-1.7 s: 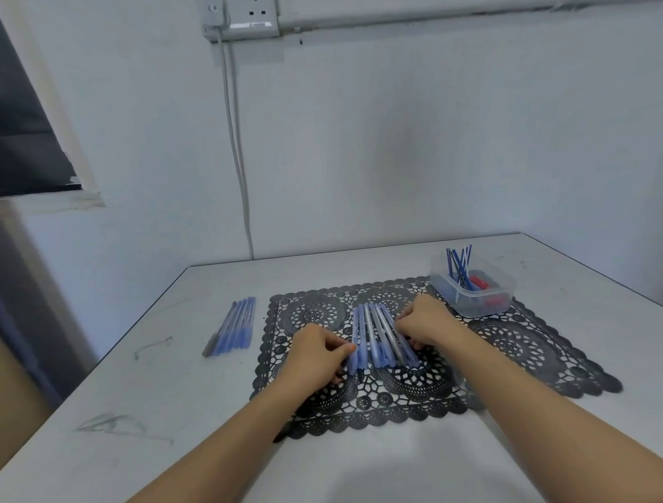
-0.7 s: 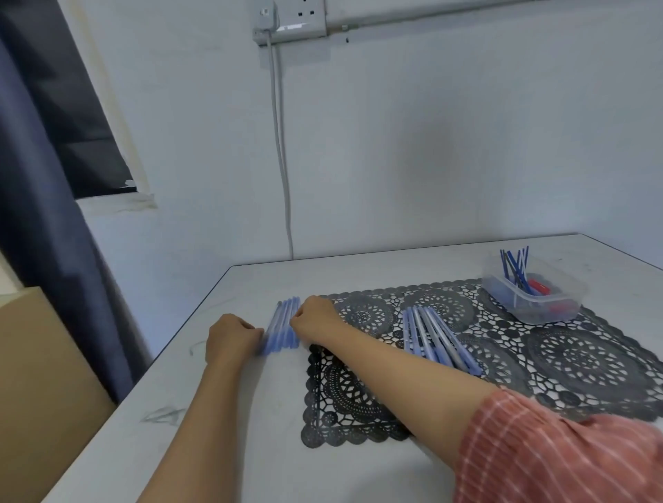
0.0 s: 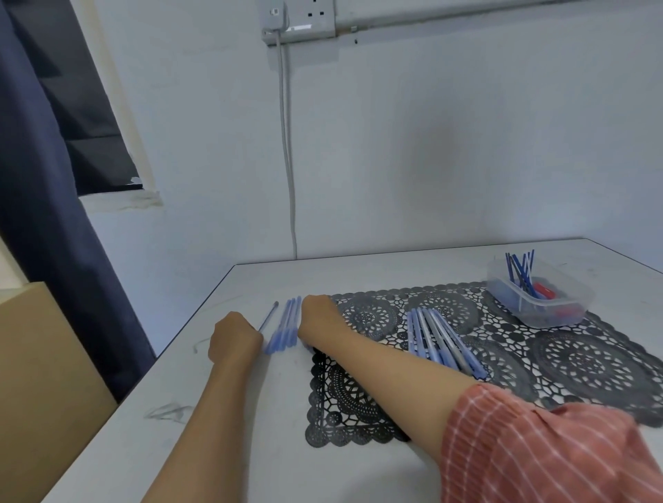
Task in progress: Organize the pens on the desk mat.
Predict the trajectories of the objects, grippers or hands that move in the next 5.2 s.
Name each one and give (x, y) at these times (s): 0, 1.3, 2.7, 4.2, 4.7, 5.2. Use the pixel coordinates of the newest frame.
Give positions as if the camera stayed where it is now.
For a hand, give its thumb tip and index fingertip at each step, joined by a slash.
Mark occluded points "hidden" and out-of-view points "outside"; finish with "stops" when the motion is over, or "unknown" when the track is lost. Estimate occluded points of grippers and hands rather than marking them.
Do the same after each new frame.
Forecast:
grey-capped pen: (265, 320) (401, 332) (400, 343) stops
blue pen: (305, 324) (472, 339) (466, 341) stops
blue pen: (279, 328) (279, 328) (280, 328) (350, 294) (380, 332) (391, 346)
blue pen: (294, 323) (294, 323) (296, 322) (412, 278) (487, 334) (473, 342)
left hand: (249, 342)/(250, 340) (397, 342)/(397, 352) (270, 336)/(270, 337) (345, 320)/(348, 327) (382, 345)/(385, 361) (395, 349)/(394, 365)
right hand: (315, 328)/(309, 322) (470, 345)/(464, 328) (314, 312)/(303, 315) (415, 292)/(411, 295) (489, 338)/(487, 329) (482, 335)/(469, 333)

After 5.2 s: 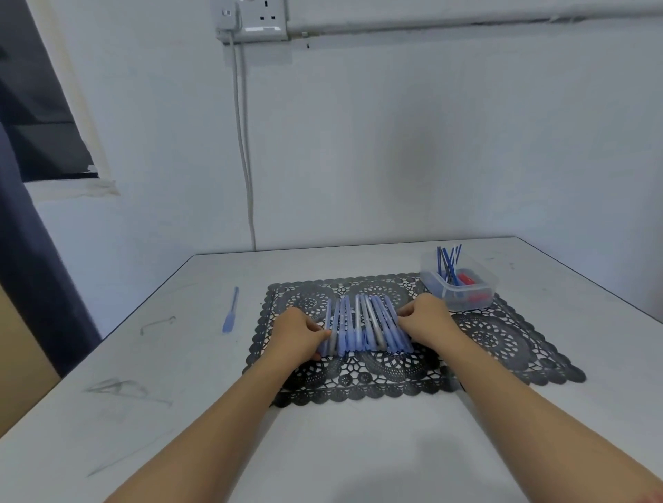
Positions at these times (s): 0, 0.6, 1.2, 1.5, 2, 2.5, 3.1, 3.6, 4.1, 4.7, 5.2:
blue pen: (326, 327) (322, 327) (322, 327) (322, 327) (322, 327) (325, 326) (326, 306) (327, 307) (327, 306) (322, 328) (322, 328)
blue pen: (231, 311) (234, 301) (238, 303) (268, 299) (306, 326) (318, 326) (320, 307) (321, 308) (321, 307) (314, 328) (314, 328)
blue pen: (342, 326) (342, 326) (342, 326) (342, 326) (342, 326) (342, 326) (342, 306) (339, 308) (338, 306) (338, 326) (338, 326)
left hand: (326, 328)/(325, 342) (236, 301)/(235, 293) (224, 322)/(234, 324) (262, 312)/(263, 305) (307, 329)/(303, 335) (323, 321)/(321, 320) (356, 353)/(359, 314) (356, 356)/(356, 315) (359, 353)/(356, 315) (300, 311)/(295, 294) (298, 316)/(292, 300)
right hand: (404, 316)/(395, 315) (400, 308)/(399, 288) (400, 309)/(401, 293) (400, 309)/(401, 293) (399, 309)/(400, 292) (401, 307)/(398, 293) (366, 354)/(360, 304) (362, 352)/(351, 310) (361, 337)/(355, 300) (441, 287)/(442, 254) (451, 296)/(447, 285)

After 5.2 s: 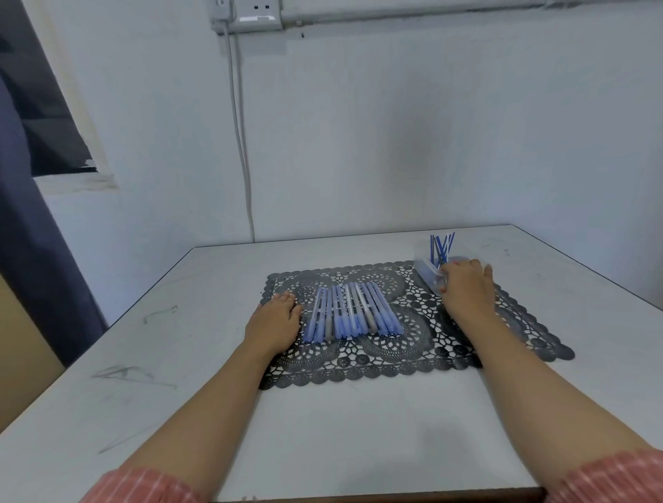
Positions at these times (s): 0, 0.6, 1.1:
clear plastic container of pen refills: (450, 273) (422, 275) (424, 278)
left hand: (297, 303)/(291, 289) (297, 304)/(291, 288) (266, 284)/(272, 295)
right hand: (446, 282)/(442, 271) (415, 287)/(411, 269) (432, 263)/(429, 252)

